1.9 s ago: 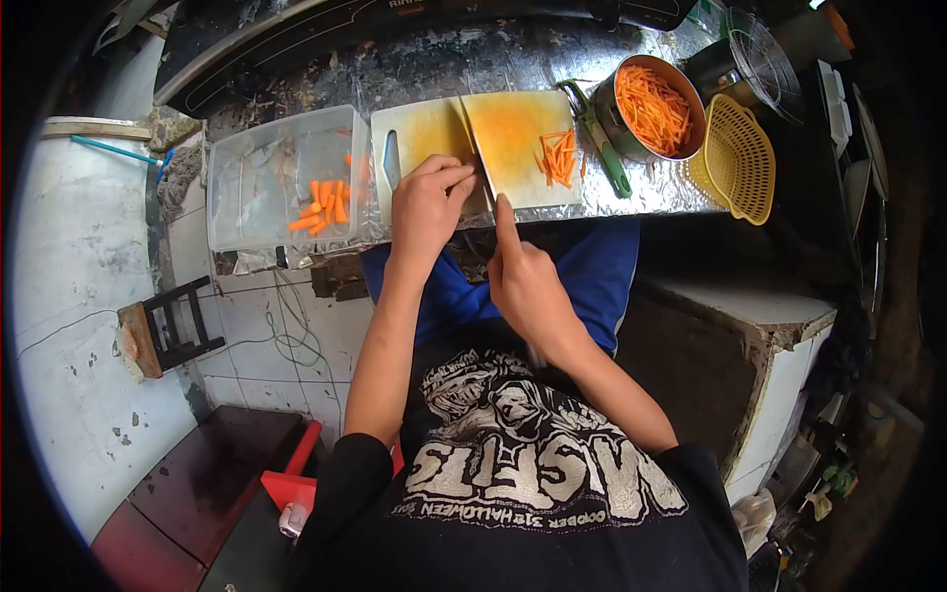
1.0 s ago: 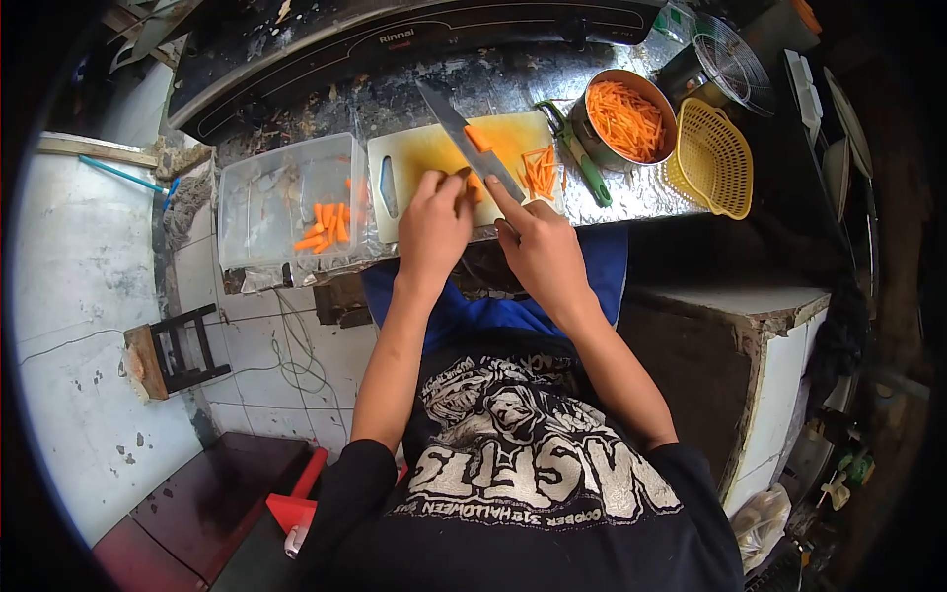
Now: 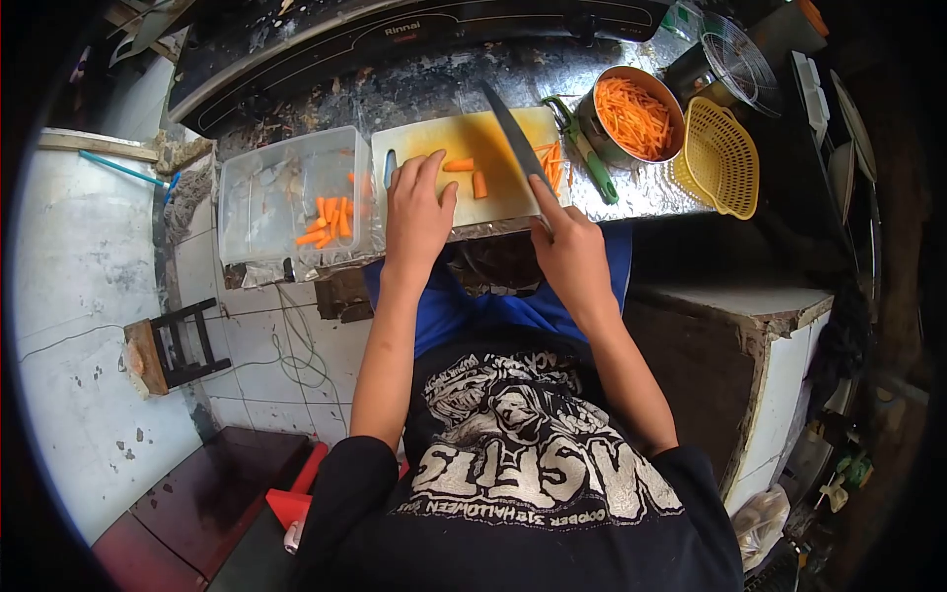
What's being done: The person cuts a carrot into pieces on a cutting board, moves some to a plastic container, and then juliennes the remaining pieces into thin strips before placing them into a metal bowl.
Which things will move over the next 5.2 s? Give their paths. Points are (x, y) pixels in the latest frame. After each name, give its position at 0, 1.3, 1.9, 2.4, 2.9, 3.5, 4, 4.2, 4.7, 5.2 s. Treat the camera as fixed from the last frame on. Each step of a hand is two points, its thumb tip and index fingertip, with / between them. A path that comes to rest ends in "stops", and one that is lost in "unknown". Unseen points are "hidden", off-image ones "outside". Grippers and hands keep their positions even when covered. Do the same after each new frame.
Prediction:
kitchen knife: (521, 148) (491, 174) (484, 174) (491, 154) (486, 163) (486, 141) (477, 151) (478, 154) (474, 140) (477, 151)
left hand: (452, 185)/(437, 151) (475, 192)/(471, 173) (468, 192)/(466, 176) (471, 191)/(469, 169) (467, 192)/(465, 175) (472, 189)/(469, 177) (475, 191)/(471, 183) (471, 194)/(469, 185) (467, 188)/(471, 183) (471, 183)/(474, 179)
right hand: (538, 226)/(534, 177) (507, 272)/(519, 207) (500, 284)/(508, 214) (491, 250)/(507, 183) (492, 258)/(508, 193) (486, 227)/(506, 166) (485, 245)/(503, 180) (483, 247)/(501, 182) (477, 219)/(496, 160) (489, 230)/(503, 173)

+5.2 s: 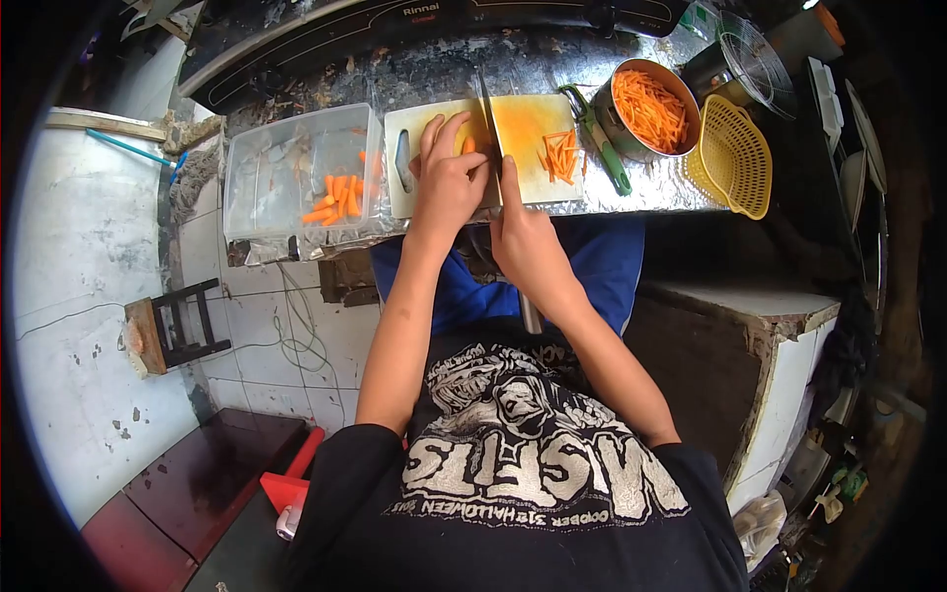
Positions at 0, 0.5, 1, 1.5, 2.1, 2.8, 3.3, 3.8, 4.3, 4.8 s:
kitchen knife: (493, 133) (507, 137) (479, 136) (570, 137) (593, 122) (553, 159) (516, 152) (509, 147) stops
carrot piece: (469, 145) (469, 145) (469, 145) (469, 145) (475, 147) (481, 149) (491, 148) stops
left hand: (485, 166)/(487, 162) (475, 151)/(477, 140) (464, 154)/(497, 124) (441, 151)/(462, 119) (474, 129)/(475, 116) (484, 164)/(477, 149) (494, 160)/(484, 154) stops
right hand: (501, 214)/(518, 157) (519, 215)/(522, 153) (528, 189)/(494, 155) (655, 217)/(616, 170) (646, 228)/(642, 173) (570, 251)/(578, 188) (529, 237)/(540, 171) (523, 238)/(534, 172) (512, 251)/(527, 180) (510, 255)/(528, 186)

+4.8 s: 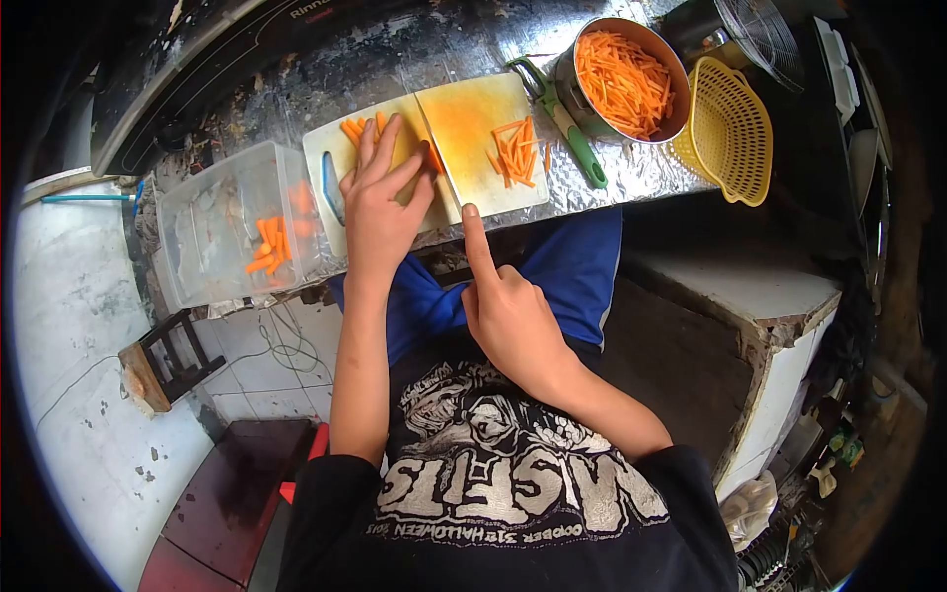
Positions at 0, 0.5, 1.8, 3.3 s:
kitchen knife: (442, 166) (435, 150) (428, 130) (415, 131)
right hand: (467, 289)/(476, 211) (458, 260)/(464, 185) (458, 229)/(458, 152) (439, 225)/(443, 148)

